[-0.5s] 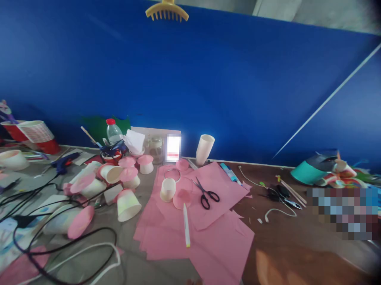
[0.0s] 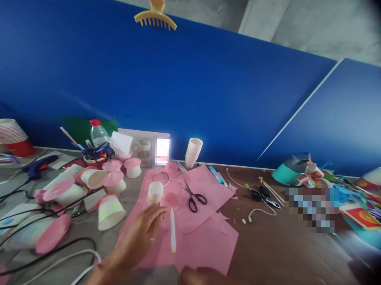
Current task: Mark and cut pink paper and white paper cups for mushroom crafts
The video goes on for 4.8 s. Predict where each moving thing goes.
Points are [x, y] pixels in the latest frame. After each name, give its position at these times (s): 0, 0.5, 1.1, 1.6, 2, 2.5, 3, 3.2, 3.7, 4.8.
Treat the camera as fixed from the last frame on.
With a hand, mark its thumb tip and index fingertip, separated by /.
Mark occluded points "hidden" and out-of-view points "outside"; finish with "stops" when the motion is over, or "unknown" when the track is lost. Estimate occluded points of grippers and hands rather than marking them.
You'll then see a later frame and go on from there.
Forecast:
pink paper cone cap: [170, 202] [170, 202] [170, 202] [170, 202] [170, 202] [170, 202] [170, 202] [169, 195] [175, 194] [166, 202]
white marker with yellow end: [173, 230] [173, 230] [174, 233] [173, 235] [191, 219] [187, 209] [176, 204] [178, 204] [191, 190] [184, 198]
left hand: [162, 212]/[170, 213] [155, 199]/[160, 201] [157, 197]/[150, 183] [160, 200]/[151, 184] [159, 199]/[154, 186] [158, 200]/[154, 186] [159, 199]/[156, 188] [159, 200]/[157, 189] unknown

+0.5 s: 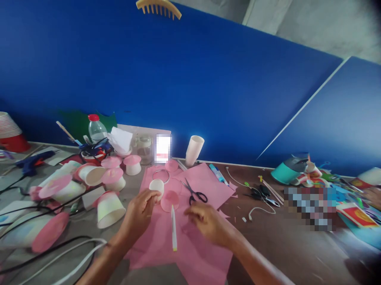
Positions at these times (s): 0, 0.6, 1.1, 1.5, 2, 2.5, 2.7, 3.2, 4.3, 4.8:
pink paper cone cap: [170, 200] [170, 200] [170, 200] [170, 200] [170, 200] [170, 200] [170, 192] [177, 192] [167, 200] [169, 200]
white marker with yellow end: [174, 228] [174, 231] [174, 233] [193, 217] [188, 206] [177, 202] [179, 202] [193, 188] [185, 196] [185, 194]
left hand: [156, 196]/[161, 198] [158, 194]/[151, 180] [161, 197]/[151, 181] [160, 196]/[154, 184] [159, 197]/[155, 184] [160, 197]/[157, 185] [160, 197]/[158, 187] unknown
right hand: [189, 217]/[183, 223] [175, 227]/[172, 229] [175, 223]/[173, 225] [192, 212]/[186, 210] [185, 210]/[179, 203] [175, 206]/[168, 200] [177, 204]/[171, 200] [188, 188]/[189, 184] [175, 196]/[177, 193] [176, 194]/[178, 191]

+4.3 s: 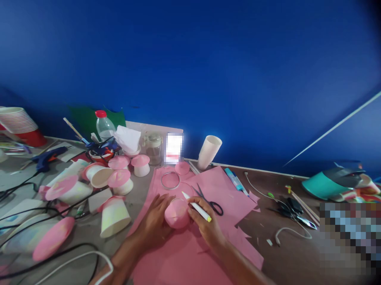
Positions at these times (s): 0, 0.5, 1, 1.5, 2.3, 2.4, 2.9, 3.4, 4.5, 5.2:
white marker with yellow end: [198, 208] [197, 205] [197, 206] [200, 205] [187, 224] [186, 225] [189, 225] [195, 226] [206, 241] [203, 240]
left hand: [170, 222]/[175, 198] [172, 219]/[169, 193] [175, 226]/[174, 198] [174, 216]/[175, 198] [174, 216]/[176, 198] [173, 217]/[175, 197] [177, 216]/[178, 199] stops
right hand: [187, 208]/[188, 203] [187, 206]/[189, 201] [186, 206]/[188, 202] [189, 203]/[191, 199] [181, 233]/[176, 214] [181, 233]/[176, 214] [186, 231]/[180, 216] [189, 237]/[188, 216] [200, 247]/[192, 230] [200, 248]/[188, 227]

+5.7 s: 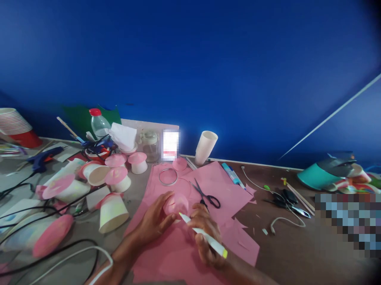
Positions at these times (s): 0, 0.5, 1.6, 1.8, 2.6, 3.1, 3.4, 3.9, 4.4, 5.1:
right hand: [197, 236]/[185, 228] [194, 234]/[182, 224] [192, 230]/[185, 225] [192, 232]/[185, 227] [190, 234]/[184, 229] [194, 235]/[187, 230] [191, 237]/[186, 232] stops

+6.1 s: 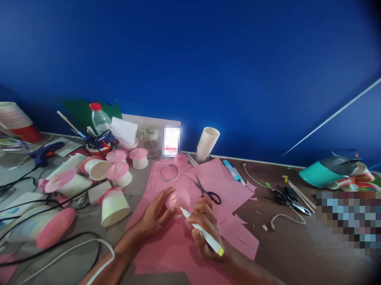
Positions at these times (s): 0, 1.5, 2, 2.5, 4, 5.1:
short white paper cup: hidden [172, 214] hidden hidden hidden [159, 188]
pink paper cone cap: [177, 201] [175, 199] [175, 199] [175, 200] [190, 190] hidden
white marker with yellow end: [202, 230] [197, 209] [195, 208] [201, 204] [210, 191] hidden
left hand: [174, 207]/[174, 190] [179, 212]/[170, 181] unknown
right hand: [194, 226]/[188, 224] [191, 213]/[193, 196] [191, 213]/[195, 198] [194, 208]/[195, 191] [202, 185]/[201, 183] unknown

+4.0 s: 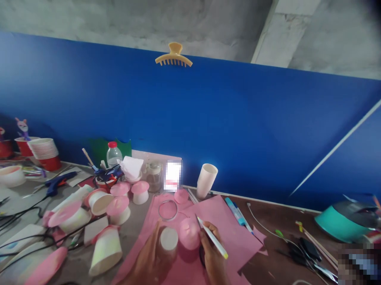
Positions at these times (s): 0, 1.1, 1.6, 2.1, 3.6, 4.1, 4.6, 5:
short white paper cup: hidden [157, 228] [157, 228] [157, 228] [172, 247] hidden hidden hidden
pink paper cone cap: [189, 234] hidden [187, 261] [181, 254] [188, 245] [183, 251] [179, 257] [179, 255]
white marker with yellow end: [212, 237] hidden [201, 239] [198, 239] [209, 238] [204, 243] [200, 247] [205, 242]

